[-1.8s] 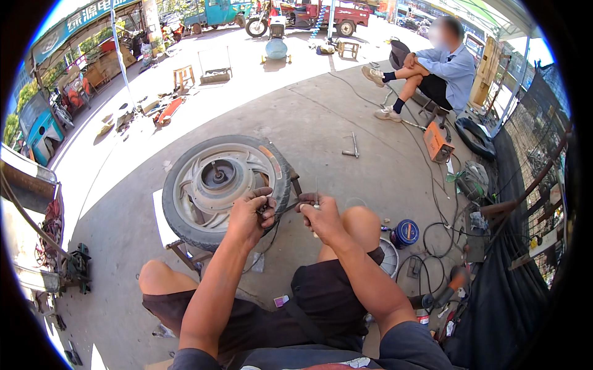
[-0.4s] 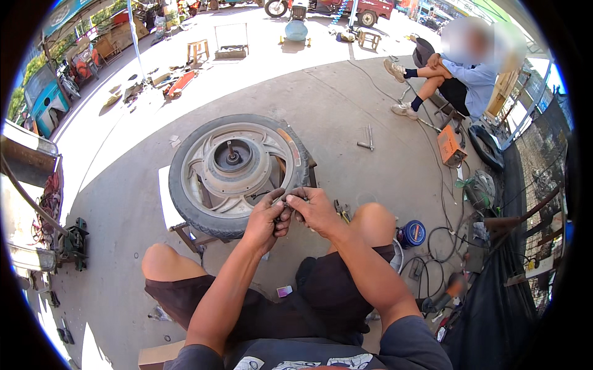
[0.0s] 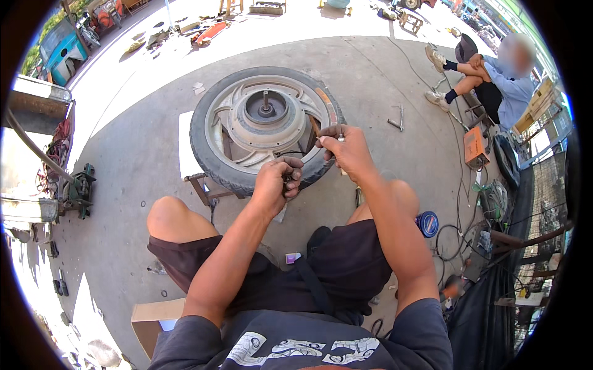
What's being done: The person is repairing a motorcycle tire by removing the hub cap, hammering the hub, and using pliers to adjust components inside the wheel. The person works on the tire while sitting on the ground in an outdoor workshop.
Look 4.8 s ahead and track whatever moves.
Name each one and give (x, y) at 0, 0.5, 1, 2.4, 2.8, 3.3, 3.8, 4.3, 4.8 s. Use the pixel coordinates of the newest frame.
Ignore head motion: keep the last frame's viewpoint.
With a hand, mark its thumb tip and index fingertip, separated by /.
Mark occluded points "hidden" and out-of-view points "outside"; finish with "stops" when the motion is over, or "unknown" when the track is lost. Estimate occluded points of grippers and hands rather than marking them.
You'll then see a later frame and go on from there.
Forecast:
thin metal hex key: (341, 139) (314, 121) (311, 120) (291, 122) stops
handful of small dark bolts: (287, 179) (279, 177) (281, 177) (275, 179) stops
left hand: (291, 169)/(299, 164) (280, 168)/(287, 166) (282, 171)/(288, 168) (277, 170)/(282, 168) stops
right hand: (322, 138)/(320, 137) (305, 129)/(304, 127) (303, 128)/(304, 126) (299, 131)/(301, 129) stops

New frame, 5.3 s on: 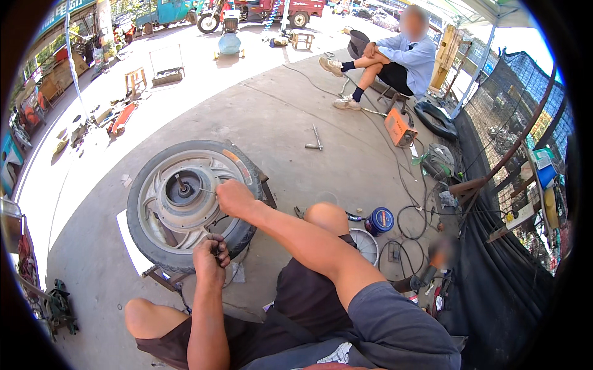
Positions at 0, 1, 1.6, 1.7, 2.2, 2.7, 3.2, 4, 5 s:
left hand: (215, 243)/(219, 239) (204, 235)/(211, 241) (203, 233)/(208, 246) (202, 232)/(208, 245) (200, 231)/(207, 242) (200, 229)/(206, 242) (366, 266)/(345, 256) (436, 313)/(429, 303) (152, 173)/(155, 185)

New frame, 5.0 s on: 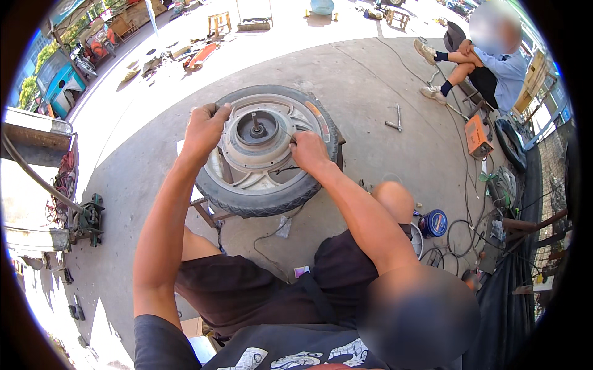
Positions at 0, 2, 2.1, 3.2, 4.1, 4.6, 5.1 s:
left hand: (229, 105)/(229, 118) (242, 129)/(234, 139) stops

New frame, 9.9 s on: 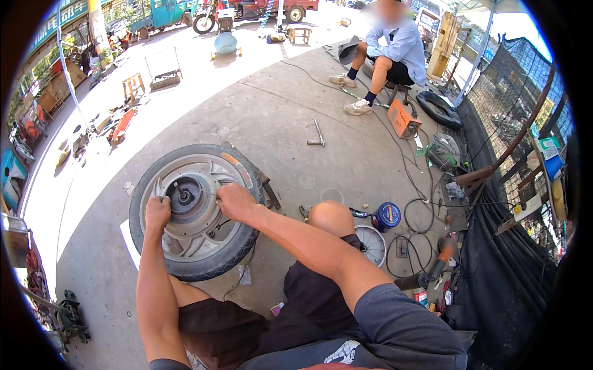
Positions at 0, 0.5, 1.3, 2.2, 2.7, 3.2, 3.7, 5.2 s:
thin metal hex key: (217, 194) (212, 195) (217, 194) (218, 194) (218, 193) (218, 192) (221, 170) hidden
right hand: (220, 202)/(223, 199) (224, 201)/(224, 200) (219, 202)/(224, 199) (222, 201)/(224, 199) (222, 201)/(224, 200) (222, 202)/(224, 200) (218, 180)/(223, 170) (250, 168)/(248, 161)

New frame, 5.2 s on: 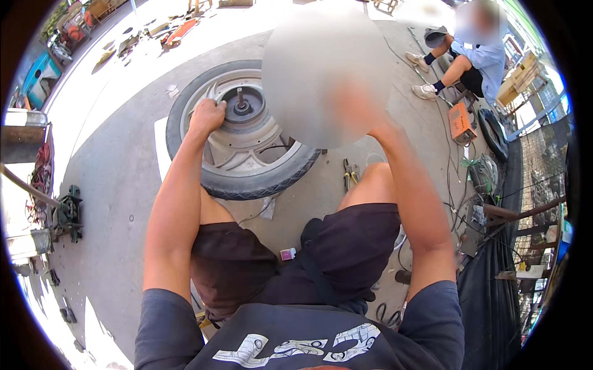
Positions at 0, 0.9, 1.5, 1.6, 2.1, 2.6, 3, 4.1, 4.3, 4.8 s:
thin metal hex key: hidden (287, 114) (286, 102) (282, 97) (280, 96) (271, 93) (273, 92) (269, 94) (267, 89) (268, 88)
right hand: (330, 99)/(327, 92) (306, 112)/(296, 107) (293, 98)/(286, 94) (288, 96)/(283, 92) (280, 99)/(284, 92) (276, 101)/(283, 94) (279, 99)/(282, 94) (282, 99)/(280, 98) stops

